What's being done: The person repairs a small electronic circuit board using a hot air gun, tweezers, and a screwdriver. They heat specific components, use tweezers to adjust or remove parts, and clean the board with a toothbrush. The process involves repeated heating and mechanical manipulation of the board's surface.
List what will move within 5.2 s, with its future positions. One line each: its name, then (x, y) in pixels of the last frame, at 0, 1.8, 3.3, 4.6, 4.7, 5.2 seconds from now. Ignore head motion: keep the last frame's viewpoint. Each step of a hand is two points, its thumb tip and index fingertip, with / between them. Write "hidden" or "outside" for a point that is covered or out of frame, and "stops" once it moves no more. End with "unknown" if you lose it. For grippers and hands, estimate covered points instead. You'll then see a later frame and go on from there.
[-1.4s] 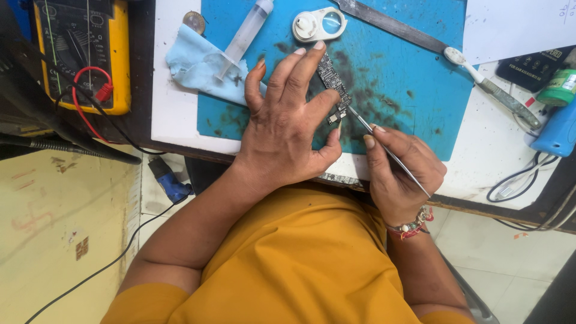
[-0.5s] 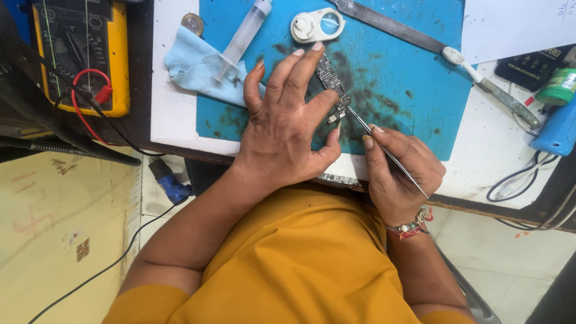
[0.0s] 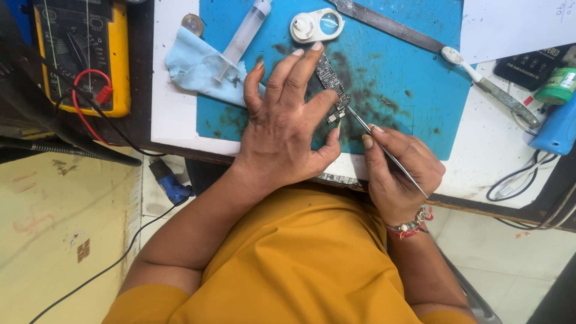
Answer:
metal tweezers: (387, 151) (433, 55) stops
right hand: (369, 135)/(377, 128) outside (376, 135)/(384, 132) (376, 129)/(387, 130) stops

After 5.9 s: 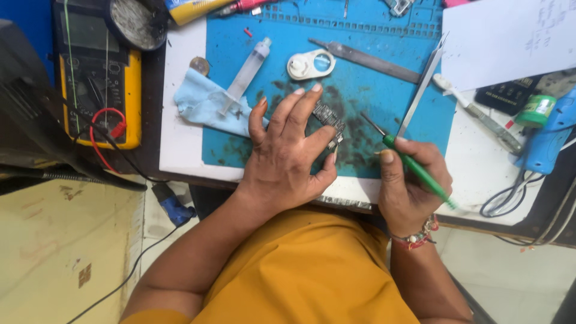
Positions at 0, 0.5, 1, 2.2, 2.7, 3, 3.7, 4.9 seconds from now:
green soldering iron: (411, 164) (400, 170) (396, 171) (394, 171) stops
right hand: (390, 152)/(400, 145) (380, 154)/(387, 153) (377, 153)/(384, 154) (375, 155)/(383, 154) stops

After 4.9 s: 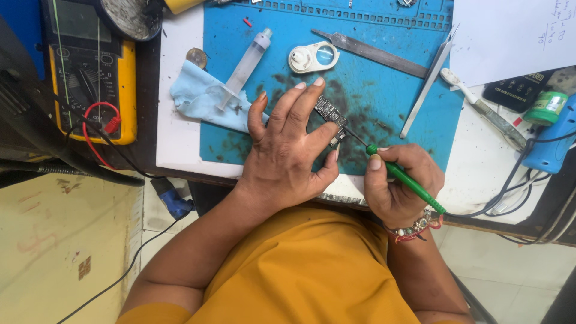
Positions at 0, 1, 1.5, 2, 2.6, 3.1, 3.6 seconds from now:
metal tweezers: (428, 84) (428, 84) (428, 84) (428, 84) (489, 80) (405, 157) (403, 158)
green soldering iron: (396, 171) outside hidden hidden hidden hidden hidden
right hand: (377, 153)/(387, 153) outside unknown

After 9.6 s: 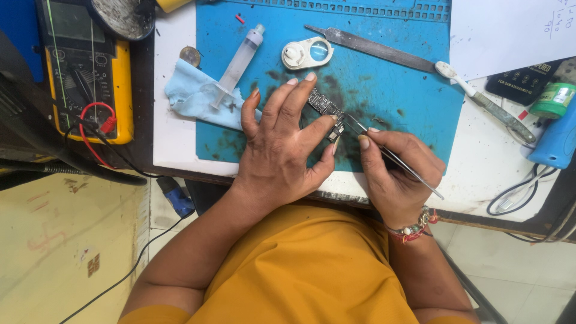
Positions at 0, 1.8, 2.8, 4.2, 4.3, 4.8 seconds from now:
metal tweezers: (394, 156) (392, 157) (406, 150) (362, 169) (361, 170) (361, 175)
clear plastic syringe: (239, 62) (239, 62) (239, 62) (291, 111) stops
small circuit board: (322, 103) (322, 103) (323, 102) (324, 115) stops
left hand: (333, 148)/(329, 121) (333, 148)/(329, 121) (333, 149)/(330, 120) (303, 120)/(290, 103) stops
right hand: (365, 137)/(372, 130) (364, 138)/(372, 131) (374, 134)/(384, 122) (332, 152)/(340, 138) (331, 151)/(339, 138) (333, 156)/(341, 148)

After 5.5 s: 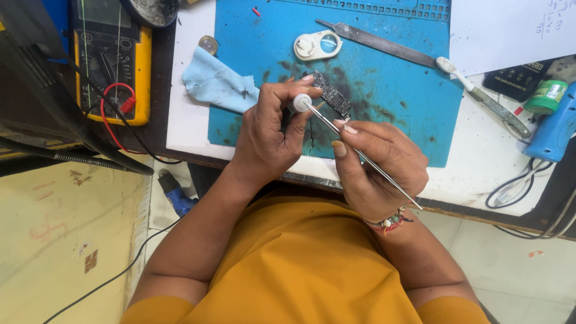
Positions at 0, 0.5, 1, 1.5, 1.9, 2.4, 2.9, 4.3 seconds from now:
metal tweezers: (364, 157) (410, 143) (394, 155) (388, 153) stops
clear plastic syringe: (301, 103) (287, 72) (251, 59) stops
left hand: (312, 107)/(300, 93) (298, 86)/(287, 64) (346, 139)/(339, 99) (344, 134)/(339, 103) (344, 133)/(339, 104) (345, 133)/(339, 104) (345, 132)/(339, 103) (338, 136)/(332, 108)
right hand: (338, 138)/(345, 129) (392, 137)/(399, 121) (379, 143)/(384, 130) (372, 142)/(375, 130) (372, 142)/(375, 130) (371, 141)/(376, 128) (369, 142)/(374, 129) (377, 147)/(382, 135)

